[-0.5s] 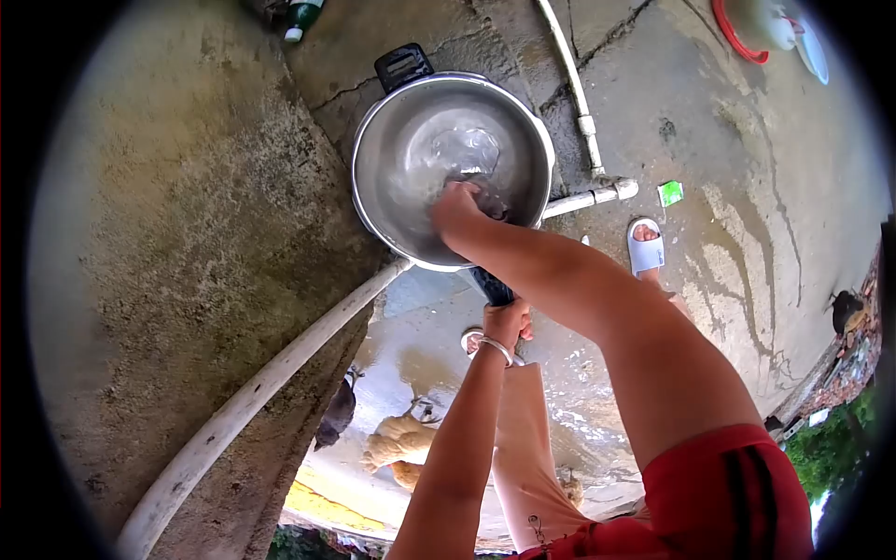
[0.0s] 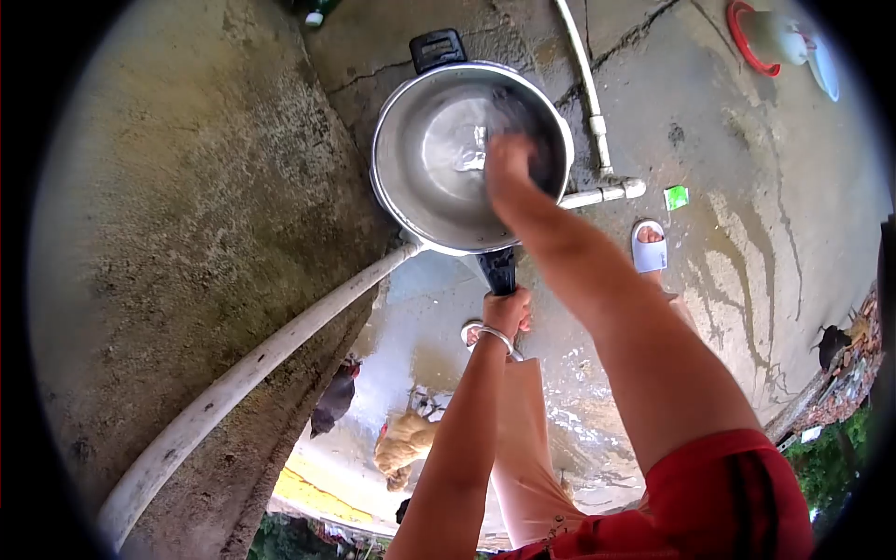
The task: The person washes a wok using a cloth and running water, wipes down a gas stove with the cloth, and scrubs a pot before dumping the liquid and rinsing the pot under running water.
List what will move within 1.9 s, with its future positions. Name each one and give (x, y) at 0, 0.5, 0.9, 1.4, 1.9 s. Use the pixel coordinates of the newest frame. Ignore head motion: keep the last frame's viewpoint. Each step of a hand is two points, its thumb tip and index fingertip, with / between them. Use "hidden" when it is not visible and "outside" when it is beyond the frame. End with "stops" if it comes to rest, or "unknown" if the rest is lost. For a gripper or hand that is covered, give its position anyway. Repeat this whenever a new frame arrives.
dark gray cloth: (511, 120) (414, 114) (502, 164) (449, 169) (507, 153)
left hand: (528, 292)/(524, 297) (528, 295)/(523, 297) (532, 293)/(526, 297) (537, 289)/(530, 295) (514, 300)/(494, 286)
right hand: (492, 163)/(496, 149) (415, 96)/(396, 90) (492, 189)/(477, 179) (446, 185)/(445, 184) (510, 186)/(509, 178)

